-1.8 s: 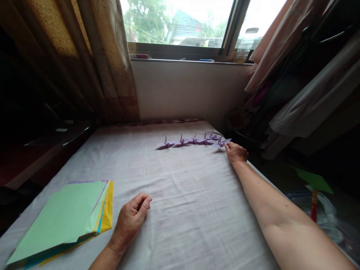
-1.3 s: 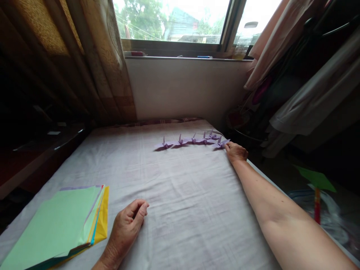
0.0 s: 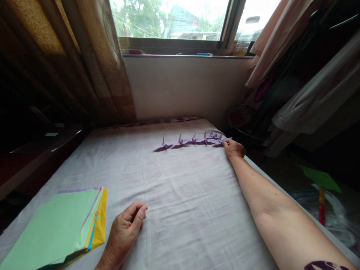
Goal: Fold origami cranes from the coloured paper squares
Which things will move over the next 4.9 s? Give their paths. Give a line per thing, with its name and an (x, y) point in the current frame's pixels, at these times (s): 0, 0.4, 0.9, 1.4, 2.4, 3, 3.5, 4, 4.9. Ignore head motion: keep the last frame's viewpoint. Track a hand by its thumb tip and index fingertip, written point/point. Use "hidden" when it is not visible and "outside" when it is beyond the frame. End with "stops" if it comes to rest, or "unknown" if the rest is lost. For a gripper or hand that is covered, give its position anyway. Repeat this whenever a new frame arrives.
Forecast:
light green paper square: (53, 227) (53, 227) (53, 227) (53, 227) (53, 227) (53, 227) (51, 234) (114, 231) (155, 229)
left hand: (144, 209)/(145, 212) (144, 209)/(145, 213) (145, 208)/(145, 212) (145, 208)/(145, 213) (142, 211)/(145, 216) (73, 261)/(72, 240) (67, 266)/(76, 251) outside/(71, 256) (122, 241)/(116, 219)
right hand: (223, 143)/(225, 143) (222, 144)/(225, 144) (224, 143)/(224, 143) (223, 144)/(226, 142) (203, 172)/(200, 170) (186, 200)/(183, 197) (186, 202)/(183, 199) (183, 205)/(182, 192) (171, 214)/(171, 194)

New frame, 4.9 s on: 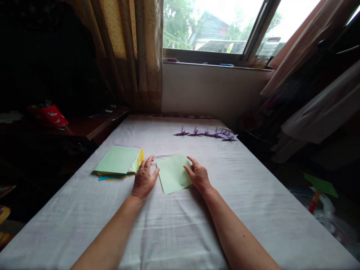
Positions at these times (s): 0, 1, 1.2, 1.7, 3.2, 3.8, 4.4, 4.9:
light green paper square: (174, 173) (170, 172) (169, 175) (170, 174) (166, 170) stops
left hand: (157, 168)/(155, 156) (157, 179)/(163, 176) (160, 184)/(163, 183) (165, 180)/(169, 173) (177, 190)/(175, 175) (176, 190)/(176, 175) (174, 190)/(176, 176) (176, 191)/(180, 180)
right hand: (186, 165)/(186, 157) (183, 178)/(177, 179) (183, 180)/(182, 185) (178, 174)/(177, 174) (181, 168)/(178, 168) (180, 177)/(182, 164) (194, 178)/(199, 164) (184, 177)/(188, 164)

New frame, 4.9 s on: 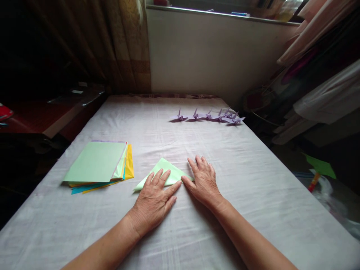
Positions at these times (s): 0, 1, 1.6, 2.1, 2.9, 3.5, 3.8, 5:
light green paper square: (164, 171) (163, 176) (165, 173) (169, 159) (174, 159) (172, 156) (174, 157) (168, 158)
left hand: (176, 196)/(180, 183) (133, 216)/(141, 190) (147, 185)/(147, 177) (159, 160)/(160, 146) (164, 191)/(158, 168) (191, 183)/(188, 166) (171, 184)/(169, 166) (151, 173)/(160, 166)
right hand: (184, 176)/(188, 160) (186, 175)/(188, 162) (182, 178)/(181, 172) (177, 161)/(172, 155) (196, 181)/(192, 165) (196, 180)/(192, 165) (199, 182)/(199, 166) (185, 166)/(181, 154)

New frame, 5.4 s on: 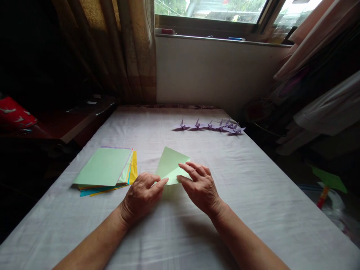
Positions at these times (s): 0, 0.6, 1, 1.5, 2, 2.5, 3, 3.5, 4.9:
light green paper square: (171, 166) (173, 181) (173, 172) (175, 171) stops
left hand: (159, 185)/(167, 180) (156, 180)/(164, 181) (158, 180)/(160, 180) (169, 190)/(177, 180) (174, 200)/(178, 182) stops
right hand: (182, 178)/(179, 180) (194, 184)/(188, 185) (194, 182)/(192, 185) (194, 179)/(193, 183) (195, 180)/(194, 179) (195, 181)/(193, 182) (195, 180)/(193, 181) (193, 180)/(193, 182) (183, 190)/(179, 182)

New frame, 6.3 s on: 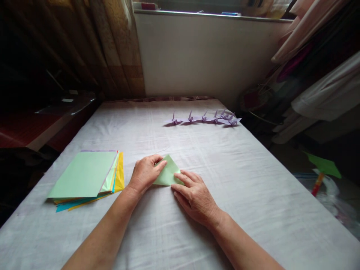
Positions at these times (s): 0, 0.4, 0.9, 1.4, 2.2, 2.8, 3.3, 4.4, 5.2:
light green paper square: (168, 173) (173, 178) (174, 178) (175, 179) (174, 176) (176, 180) (174, 176) (170, 179) (171, 178)
left hand: (165, 162)/(164, 165) (171, 165)/(167, 172) (167, 168)/(166, 165) (169, 173)/(169, 173) (172, 186)/(171, 172) (172, 188)/(171, 172) (177, 188)/(174, 173) (147, 199)/(157, 184) (145, 214)/(149, 193)
right hand: (177, 190)/(171, 186) (188, 177)/(186, 165) (186, 175)/(183, 165) (185, 175)/(184, 166) (178, 183)/(183, 164) (191, 193)/(189, 173) (186, 214)/(182, 189) (187, 213)/(184, 189) (183, 215)/(184, 191)

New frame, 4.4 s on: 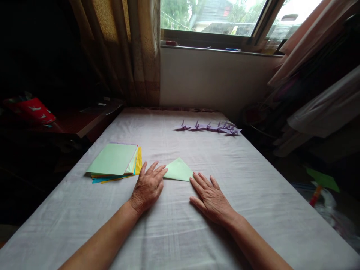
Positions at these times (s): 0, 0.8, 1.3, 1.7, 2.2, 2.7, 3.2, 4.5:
light green paper square: (178, 171) (178, 171) (178, 171) (178, 171) (178, 172) (177, 171) (182, 163) (170, 173)
left hand: (161, 181)/(168, 171) (158, 193)/(161, 178) (155, 188)/(153, 175) (155, 189)/(156, 175) (155, 190)/(157, 178) (154, 187)/(151, 169) (164, 169)/(171, 167) (159, 181)/(162, 180)
right hand: (191, 197)/(189, 179) (188, 198)/(189, 181) (196, 195)/(199, 181) (196, 188)/(199, 176) (193, 183)/(193, 175) (197, 180)/(192, 182) (199, 180)/(193, 180) (185, 177)/(182, 178)

